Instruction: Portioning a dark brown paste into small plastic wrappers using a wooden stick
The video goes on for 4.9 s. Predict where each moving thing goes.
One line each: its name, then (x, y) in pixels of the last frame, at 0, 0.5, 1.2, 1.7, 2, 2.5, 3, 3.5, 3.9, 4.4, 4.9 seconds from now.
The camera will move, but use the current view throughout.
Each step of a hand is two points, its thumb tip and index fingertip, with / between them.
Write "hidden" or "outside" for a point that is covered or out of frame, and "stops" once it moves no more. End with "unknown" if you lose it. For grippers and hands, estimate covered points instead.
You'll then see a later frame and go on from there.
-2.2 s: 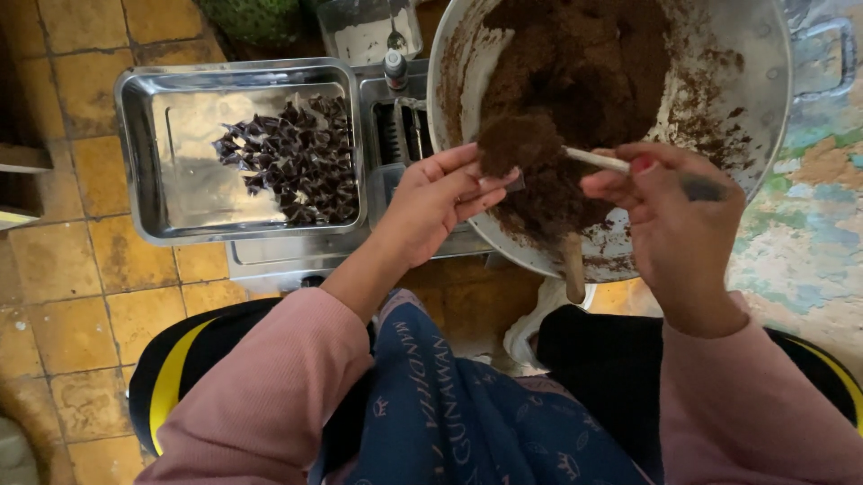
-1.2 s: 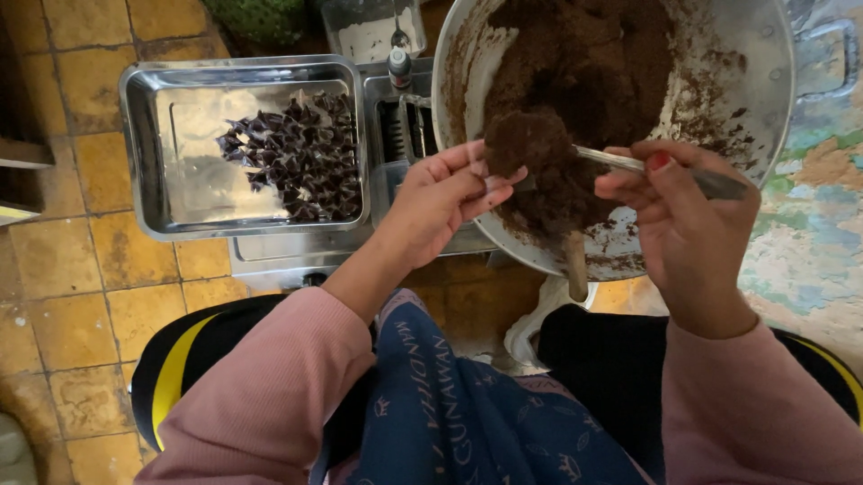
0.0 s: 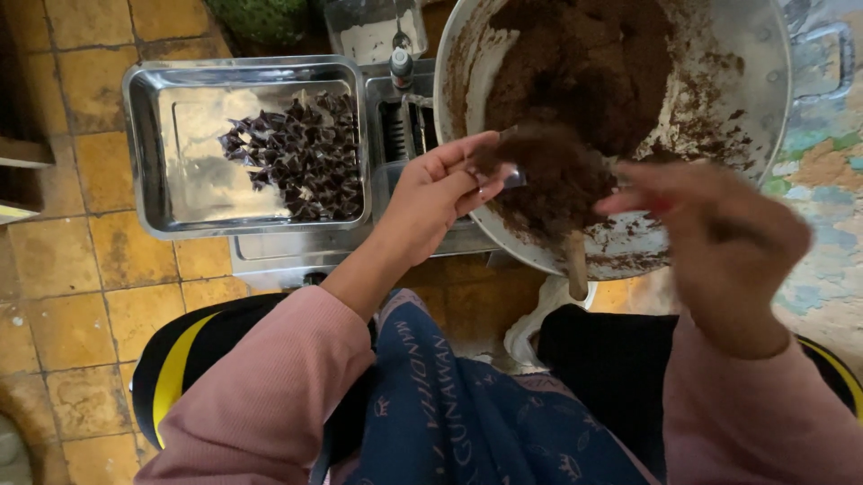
metal spoon: (618, 175) (557, 211) (512, 238) stops
small clear plastic wrapper with brown paste: (500, 167) (485, 161) (493, 185) (500, 193) (497, 189) (501, 184) (502, 191) (509, 200) (511, 199) (508, 191) (514, 195)
left hand: (479, 168)/(492, 137) (465, 179)/(485, 135) (473, 201)/(497, 167) (476, 198)/(493, 171) (472, 197)/(491, 171) (472, 194)/(497, 170) (484, 200)/(503, 173) (488, 208)/(505, 186) (500, 211)/(508, 184) (500, 210)/(498, 155) (502, 213)/(496, 145)
right hand: (653, 189)/(630, 198) (569, 192)/(563, 181) (531, 187)/(513, 180) (528, 196)/(517, 181) (532, 202)/(513, 180) (525, 205)/(522, 197) (519, 204)/(523, 191) (520, 202)/(522, 194) (522, 202)/(527, 191) (519, 203)/(522, 178) (534, 195)/(530, 186)

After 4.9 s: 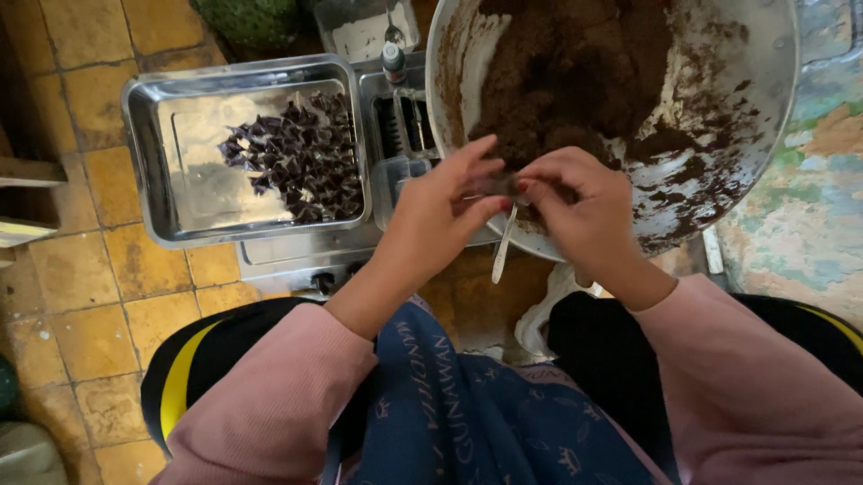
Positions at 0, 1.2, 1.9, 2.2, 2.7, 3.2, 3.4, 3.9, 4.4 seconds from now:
left hand: (497, 205)/(487, 135) (502, 201)/(508, 168) (504, 209)/(505, 167) (505, 212)/(511, 182) (505, 212)/(500, 178) (504, 209)/(510, 188) (504, 204)/(505, 180) (496, 197)/(502, 175) (467, 164)/(482, 153)
right hand: (529, 184)/(525, 175) (534, 182)/(530, 172) (544, 177)/(540, 169) (538, 184)/(533, 174) (535, 184)/(532, 180) (532, 187)/(527, 182) (532, 186)/(530, 179) (530, 187)/(524, 177) (506, 214)/(520, 175)

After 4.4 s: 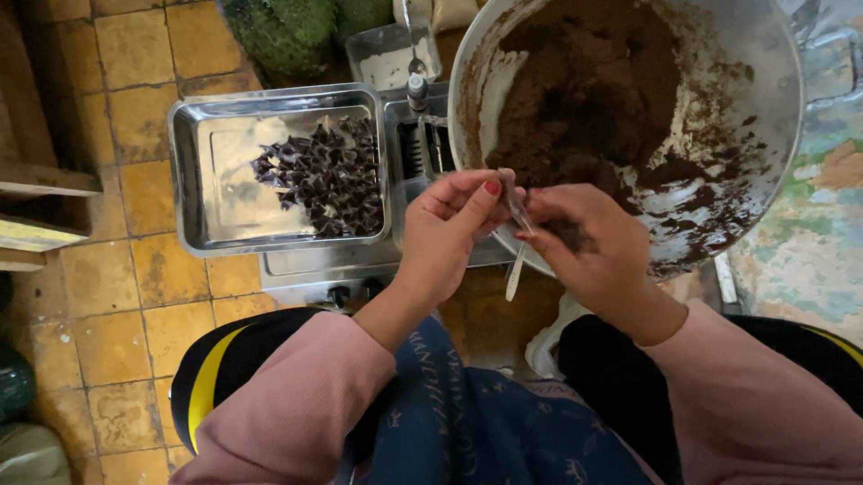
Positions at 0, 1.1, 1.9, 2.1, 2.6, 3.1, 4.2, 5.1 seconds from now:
small clear plastic wrapper with brown paste: (514, 201) (530, 203) (533, 208) (526, 201) (519, 215) (511, 217) (543, 196) (506, 182)
left hand: (488, 185)/(502, 175) (507, 208)/(517, 190) (510, 219)/(522, 208) (506, 213)/(511, 184) (496, 221)/(509, 211) (485, 229)/(480, 187) (520, 222)/(507, 180) (478, 184)/(483, 178)
right hand: (524, 231)/(538, 196) (547, 213)/(548, 202) (538, 222)/(552, 184) (542, 221)/(549, 186) (527, 230)/(528, 210) (533, 240)/(531, 210) (567, 211)/(569, 199) (507, 275)/(511, 263)

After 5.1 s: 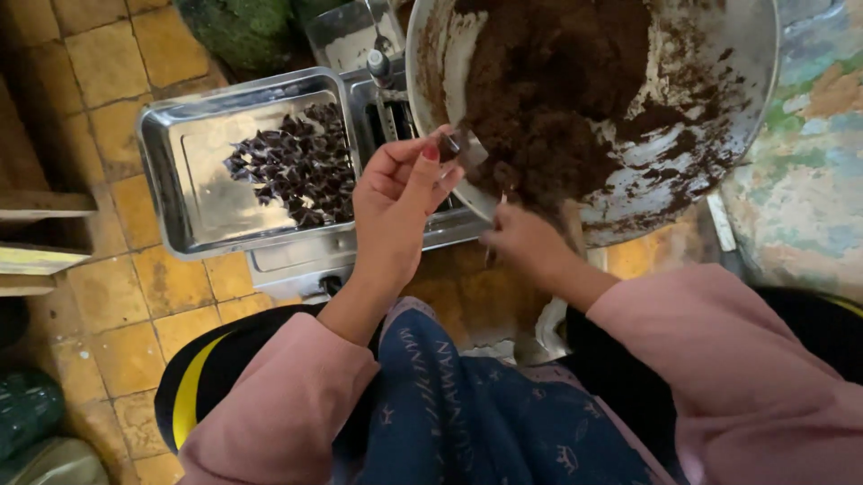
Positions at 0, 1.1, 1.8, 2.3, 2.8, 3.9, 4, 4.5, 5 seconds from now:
metal spoon: (502, 209) (582, 56) (589, 58) (658, 67) (577, 111) (535, 131) (532, 129) (547, 130) (587, 101)
small clear plastic wrapper with brown paste: (456, 145) (413, 142) (462, 106) (472, 112) (461, 113) (464, 104) (463, 106) (470, 101) (475, 114)
left hand: (426, 151)/(434, 145) (385, 139)/(392, 138) (426, 99)/(433, 92) (447, 97)/(450, 95) (441, 102)/(447, 100) (439, 102)/(443, 102) (436, 103)/(440, 100) (446, 106)/(450, 106) (451, 115)/(463, 92)
right hand: (487, 245)/(490, 233) (578, 36)/(566, 40) (588, 43)/(577, 50) (768, 23)/(717, 31) (632, 129)/(610, 109) (570, 190)/(549, 173) (553, 193)/(544, 171) (564, 185)/(554, 172) (631, 117)/(615, 112)

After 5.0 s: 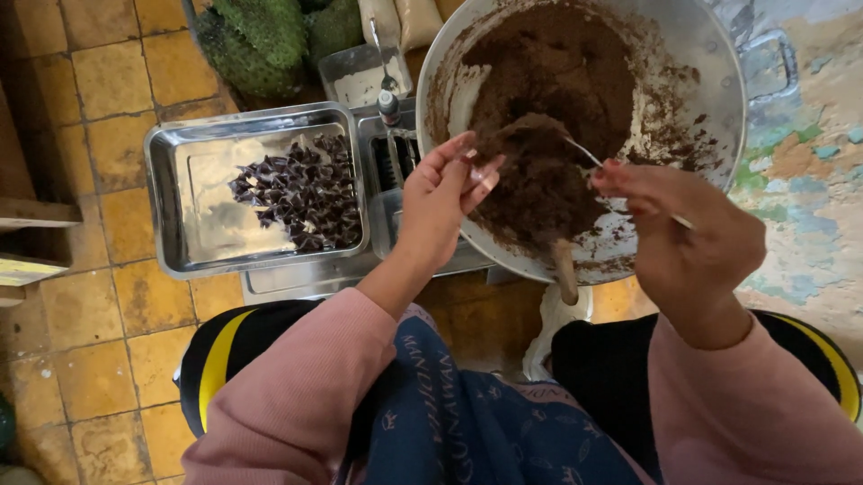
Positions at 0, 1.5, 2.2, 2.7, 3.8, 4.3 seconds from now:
metal spoon: (593, 160) (577, 156) (589, 151) (587, 156) (599, 163) (571, 187)
left hand: (461, 159)/(472, 138) (453, 164)/(470, 143) (441, 156)/(466, 144) (452, 173)/(456, 140) (457, 177)/(468, 143) (462, 179)/(472, 137)
right hand: (631, 177)/(617, 171) (628, 164)/(605, 164) (639, 154)/(620, 136) (643, 156)/(619, 150) (620, 181)/(614, 171) (599, 197)/(586, 187)

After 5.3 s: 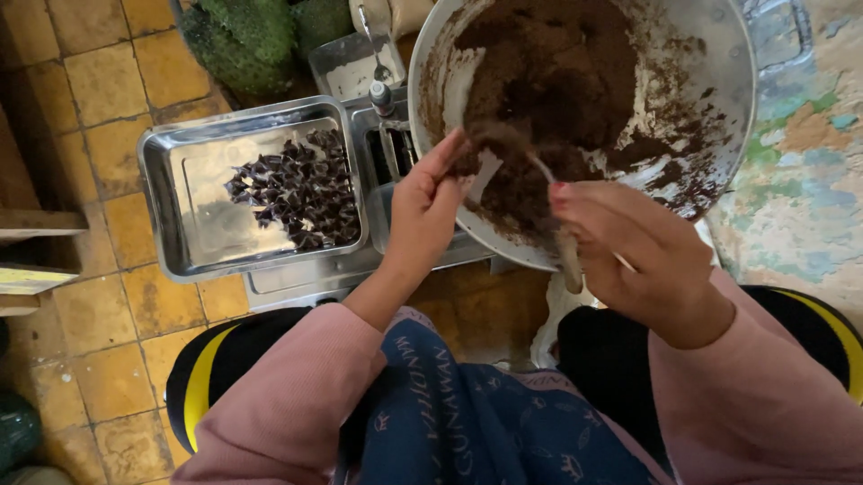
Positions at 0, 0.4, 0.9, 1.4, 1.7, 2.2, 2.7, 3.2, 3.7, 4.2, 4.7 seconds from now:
metal spoon: (549, 176) (560, 172) (530, 203) (570, 172) (564, 168) (510, 237) (509, 252) stops
small clear plastic wrapper with brown paste: (475, 166) (473, 163) (469, 166) (484, 172) (480, 164) (488, 165) (489, 172) (507, 184) (509, 200) (516, 202) (507, 199)
left hand: (455, 177)/(457, 130) (452, 177)/(455, 128) (449, 177)/(455, 128) (456, 177)/(459, 138) (458, 180)/(462, 138) (457, 177)/(464, 136) (461, 179)/(470, 140) (472, 185)/(486, 156) (483, 191)/(504, 163) (488, 195)/(504, 176) (476, 185)/(490, 166)
right hand: (574, 217)/(565, 207) (598, 211)/(593, 207) (571, 245)/(559, 239) (644, 194)/(633, 190) (667, 168)/(643, 168) (509, 261)/(508, 249) (500, 266)/(501, 236) (516, 227)/(508, 216) (529, 201)/(533, 191) (538, 194)/(534, 188) (506, 259)/(526, 198)

